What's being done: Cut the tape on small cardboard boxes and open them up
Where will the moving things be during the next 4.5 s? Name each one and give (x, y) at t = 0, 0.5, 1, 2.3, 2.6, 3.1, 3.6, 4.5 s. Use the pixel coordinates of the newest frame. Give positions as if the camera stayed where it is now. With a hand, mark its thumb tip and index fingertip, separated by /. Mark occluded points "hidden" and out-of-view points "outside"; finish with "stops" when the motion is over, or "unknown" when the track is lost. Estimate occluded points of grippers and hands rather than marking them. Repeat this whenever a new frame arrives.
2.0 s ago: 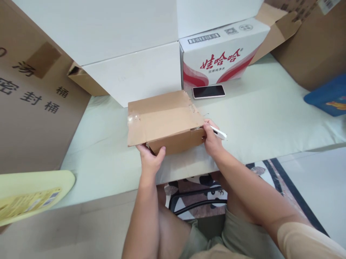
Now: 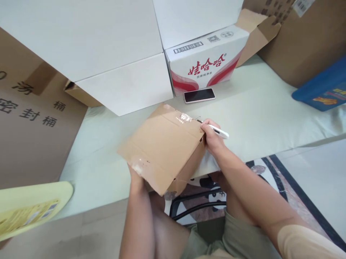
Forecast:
small brown cardboard box: (164, 149) (153, 144) (157, 137) (252, 44) stops
small brown cardboard box: (82, 95) (82, 95) (82, 95) (82, 95) (82, 95) (74, 100) (82, 107) (172, 137)
white utility knife: (217, 130) (207, 126) (220, 127) (266, 57) (172, 96) (71, 102) (79, 102) (225, 140)
right hand: (200, 125)/(203, 130) (197, 122)/(203, 117) (198, 126)/(198, 127) (246, 62)/(243, 64) (151, 105)/(154, 102) (75, 111)/(75, 100) (74, 109)/(75, 103) (204, 143)/(200, 133)

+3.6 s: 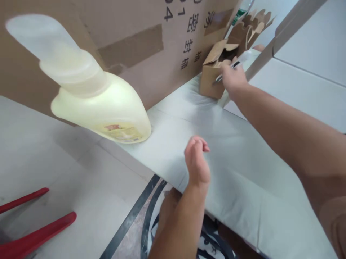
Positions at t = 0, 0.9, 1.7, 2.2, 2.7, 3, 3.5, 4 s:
small brown cardboard box: (217, 70) (334, 208) (329, 168) (337, 197) (341, 206) outside outside outside
white utility knife: (232, 67) outside outside outside outside outside outside outside
left hand: (199, 137)/(206, 149) (310, 180)/(298, 163) (262, 150)/(259, 146) (276, 165)/(260, 170) (279, 186)/(263, 177) (331, 213)/(326, 193) (324, 208)/(320, 194) (330, 211)/(320, 194)
right hand: (223, 68)/(223, 63) outside outside outside outside outside outside outside

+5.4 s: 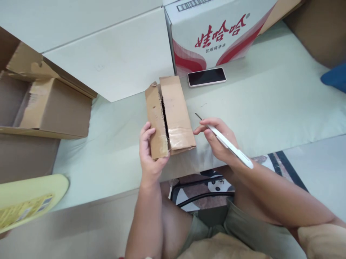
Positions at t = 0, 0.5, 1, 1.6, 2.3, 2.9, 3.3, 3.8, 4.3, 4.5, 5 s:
small brown cardboard box: (169, 119) (162, 119) (180, 107) (173, 108) (177, 103) (180, 102) (177, 92) (179, 101) (172, 88) (168, 81) (168, 86)
white utility knife: (228, 145) (219, 138) (234, 128) (228, 138) (236, 128) (237, 133) (236, 138) (236, 139) (235, 142) (234, 143) (233, 144)
left hand: (169, 152)/(154, 130) (134, 126)/(140, 125) (152, 126)/(155, 126) (147, 130)/(152, 123) (147, 128)/(147, 130) (148, 129)/(141, 133) (144, 133)/(136, 138) (146, 137)/(139, 132) (144, 140)/(134, 137) (143, 142)/(133, 143) (145, 142)/(136, 140)
right hand: (202, 131)/(197, 125) (199, 132)/(199, 120) (213, 120)/(214, 114) (202, 133)/(213, 120) (219, 110)/(224, 114) (218, 112)/(228, 115) (224, 115)/(233, 120) (221, 120)/(230, 120) (223, 119)/(231, 123) (225, 120)/(231, 127) (220, 121)/(228, 127)

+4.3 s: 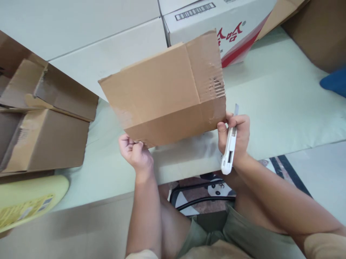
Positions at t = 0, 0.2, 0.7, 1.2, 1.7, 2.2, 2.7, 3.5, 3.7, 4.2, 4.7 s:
small brown cardboard box: (169, 94) (164, 87) (165, 92) (167, 95) (171, 102) (171, 105) stops
left hand: (141, 143)/(131, 140) (141, 145)/(131, 146) (143, 145)/(134, 143) (143, 144)/(135, 140) (144, 143)/(136, 141) (144, 144)/(138, 141) stops
right hand: (219, 124)/(226, 128) (220, 126)/(226, 132) (216, 126)/(224, 132) (216, 129)/(224, 133) (215, 131)/(222, 133) (213, 130)/(220, 132) stops

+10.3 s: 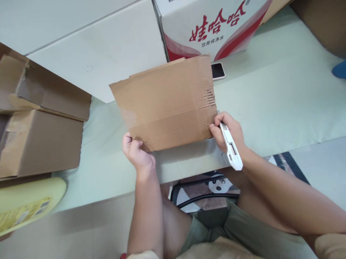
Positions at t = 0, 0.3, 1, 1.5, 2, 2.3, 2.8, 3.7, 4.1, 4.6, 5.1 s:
small brown cardboard box: (167, 104) (167, 104) (167, 104) (167, 104) (167, 104) (167, 104) (167, 104) (167, 104) (167, 99) (177, 100) (185, 102)
white utility knife: (230, 145) (230, 145) (230, 145) (230, 145) (230, 145) (230, 144) (230, 145) (231, 144) (234, 142) (244, 142) (253, 132)
left hand: (141, 142)/(135, 140) (140, 141)/(135, 140) (140, 141)/(135, 141) (140, 143)/(135, 141) (140, 142)/(135, 142) (140, 143)/(135, 141) (140, 142)/(135, 142) (141, 141)/(135, 141) (145, 134)/(137, 132) (146, 140)/(143, 133) (167, 138)/(162, 135)
right hand: (210, 128)/(217, 128) (210, 128)/(217, 128) (210, 128)/(217, 129) (210, 128)/(217, 128) (211, 128)/(217, 128) (210, 128)/(217, 128) (211, 128)/(217, 128) (210, 128)/(217, 128) (214, 124)/(222, 125) (224, 119)/(234, 122) (229, 112)/(233, 115)

